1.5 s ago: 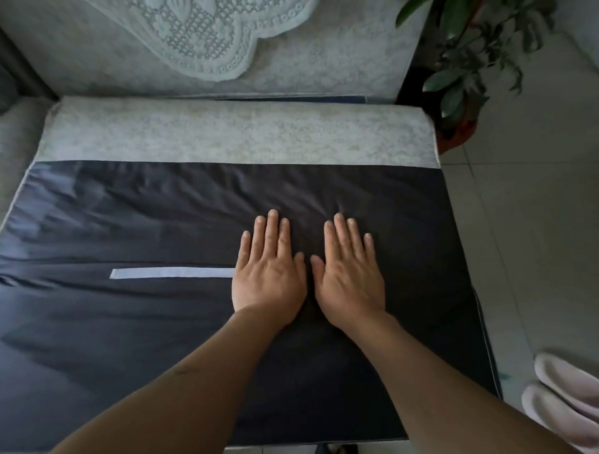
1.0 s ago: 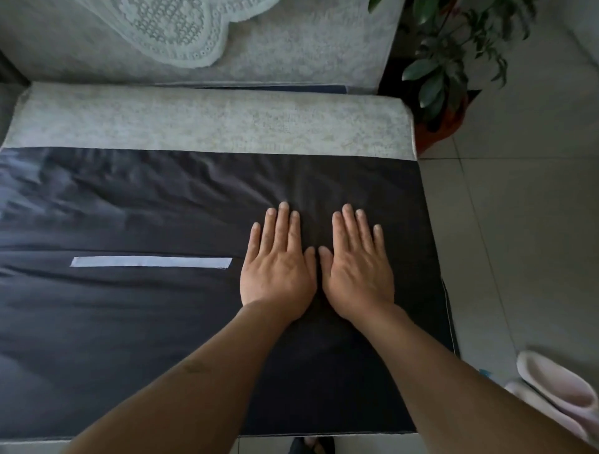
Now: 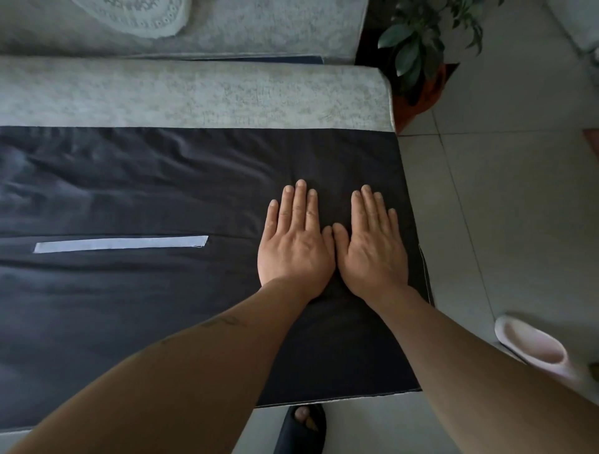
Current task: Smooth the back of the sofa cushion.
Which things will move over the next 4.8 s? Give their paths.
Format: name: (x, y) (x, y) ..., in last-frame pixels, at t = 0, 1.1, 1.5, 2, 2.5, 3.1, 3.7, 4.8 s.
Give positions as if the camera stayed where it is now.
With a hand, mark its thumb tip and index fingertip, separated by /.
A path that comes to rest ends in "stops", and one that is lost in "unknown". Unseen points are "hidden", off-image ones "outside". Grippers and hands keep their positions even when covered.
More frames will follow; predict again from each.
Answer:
left hand: (324, 222)/(306, 187) (331, 293)/(317, 250) (274, 287)/(257, 247) (220, 289)/(203, 246) (152, 287)/(138, 244) (95, 282)/(80, 239) (23, 279)/(26, 239) outside
right hand: (342, 224)/(361, 193) (350, 283)/(365, 250) (306, 283)/(327, 249) (250, 282)/(275, 245) (191, 275)/(218, 238) (131, 272)/(167, 235) (81, 270)/(111, 229) outside/(17, 237)

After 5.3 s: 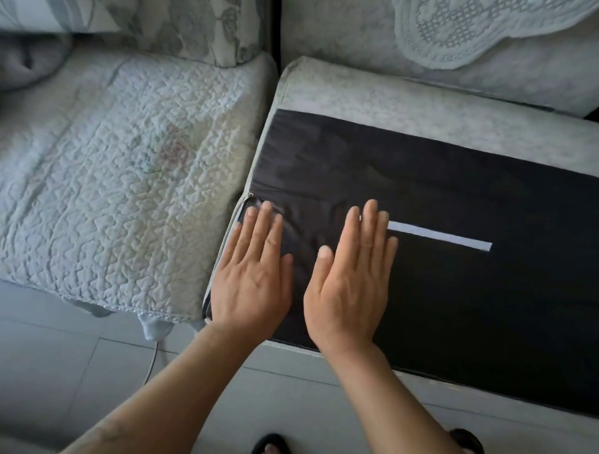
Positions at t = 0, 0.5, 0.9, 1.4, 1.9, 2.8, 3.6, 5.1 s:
left hand: (283, 256)/(270, 218) (313, 264)/(293, 228) (362, 290)/(346, 251) (429, 305)/(404, 266) (482, 311)/(456, 269) outside/(594, 284) outside/(595, 315) (429, 347)/(420, 308)
right hand: (329, 251)/(356, 216) (343, 269)/(345, 245) (384, 293)/(399, 262) (456, 310)/(468, 278) (505, 319)/(516, 287) outside outside (448, 341)/(466, 307)

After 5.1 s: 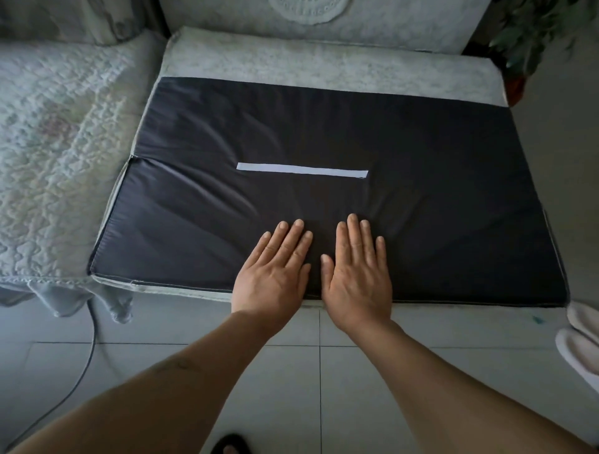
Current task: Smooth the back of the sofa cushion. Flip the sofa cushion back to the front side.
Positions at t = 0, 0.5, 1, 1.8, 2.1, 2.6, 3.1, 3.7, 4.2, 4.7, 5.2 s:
grey sofa seat cushion with black underside: (314, 167) (315, 168) (316, 170) (317, 182) (320, 183) (343, 182) (356, 132) (360, 122) (357, 96) (360, 95) (365, 104)
left hand: (307, 261)/(303, 231) (297, 277)/(305, 250) (299, 270)/(305, 257) (295, 272)/(303, 258) (307, 257)/(315, 239) (329, 153)/(324, 148) outside (439, 73)/outside outside outside outside
right hand: (327, 253)/(345, 223) (355, 283)/(352, 250) (360, 277)/(350, 255) (365, 280)/(355, 263) (386, 257)/(378, 242) (455, 168)/(449, 152) outside/(560, 10) outside outside (449, 21)/outside (534, 13)/outside

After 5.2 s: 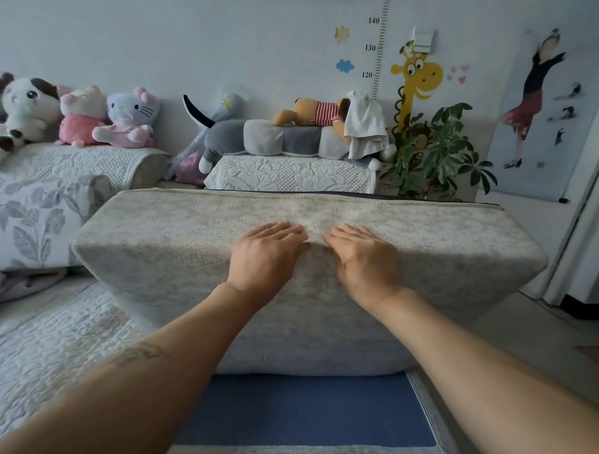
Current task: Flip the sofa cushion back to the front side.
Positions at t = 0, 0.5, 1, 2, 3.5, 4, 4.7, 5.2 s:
grey sofa seat cushion with black underside: (311, 295) (302, 298) (309, 291) (302, 297) (301, 297) (303, 291) (289, 302) (291, 304)
left hand: (301, 239)/(301, 235) (297, 197)/(294, 196) (305, 267)/(293, 234) (296, 245)/(292, 250) (278, 293)/(274, 299) (263, 299)/(266, 291) (263, 283)/(269, 277) (258, 288)/(266, 282)
right hand: (345, 256)/(331, 235) (345, 213)/(328, 196) (334, 197)/(326, 191) (311, 262)/(316, 240) (316, 309)/(315, 290) (321, 300)/(320, 300) (325, 279)/(324, 274) (322, 283)/(320, 286)

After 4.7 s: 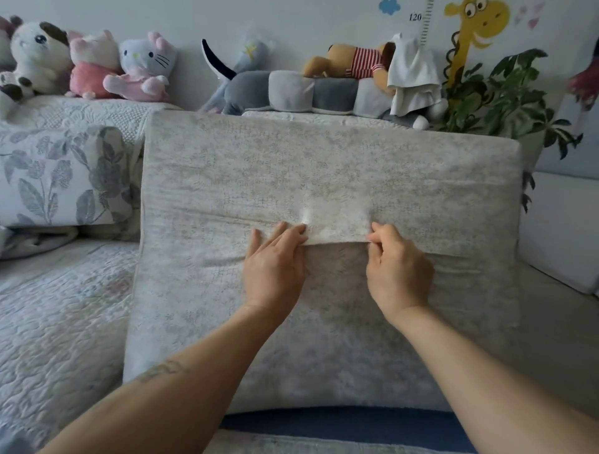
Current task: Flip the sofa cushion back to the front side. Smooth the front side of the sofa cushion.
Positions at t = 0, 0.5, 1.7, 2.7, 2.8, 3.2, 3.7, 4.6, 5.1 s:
grey sofa seat cushion with black underside: (328, 267) (316, 275) (310, 305) (314, 312) (314, 314) (313, 315) (316, 327) stops
left hand: (296, 240)/(301, 235) (287, 251)/(297, 244) (288, 231)/(294, 229) (293, 256)/(296, 257) (293, 258)/(297, 259) (292, 277)/(297, 271) (302, 289)/(285, 274) (324, 318)/(309, 299) (324, 336)/(315, 314)
right hand: (373, 241)/(373, 235) (367, 247)/(366, 250) (351, 240)/(345, 233) (342, 257)/(336, 253) (342, 259)/(336, 255) (336, 280)/(337, 270) (349, 293)/(367, 280) (340, 316)/(357, 300) (341, 340)/(352, 318)

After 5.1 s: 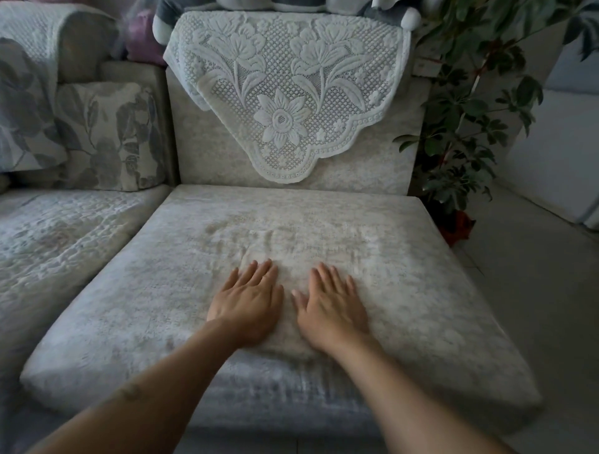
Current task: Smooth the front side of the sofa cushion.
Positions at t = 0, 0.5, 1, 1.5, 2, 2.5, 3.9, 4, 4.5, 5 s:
left hand: (279, 284)/(274, 261) (266, 295)/(259, 268) (274, 280)/(263, 259) (274, 282)/(262, 261) (288, 268)/(273, 248) (266, 232)/(248, 219) (275, 190)/(265, 185) (275, 189)/(264, 184) (280, 243)/(268, 224) (265, 281)/(250, 259)
right hand: (298, 287)/(315, 263) (311, 304)/(328, 278) (315, 292)/(329, 269) (315, 295)/(330, 273) (299, 269)/(317, 250) (314, 236)/(333, 221) (313, 194)/(324, 190) (313, 193)/(324, 189) (299, 241)/(318, 229) (300, 291)/(322, 266)

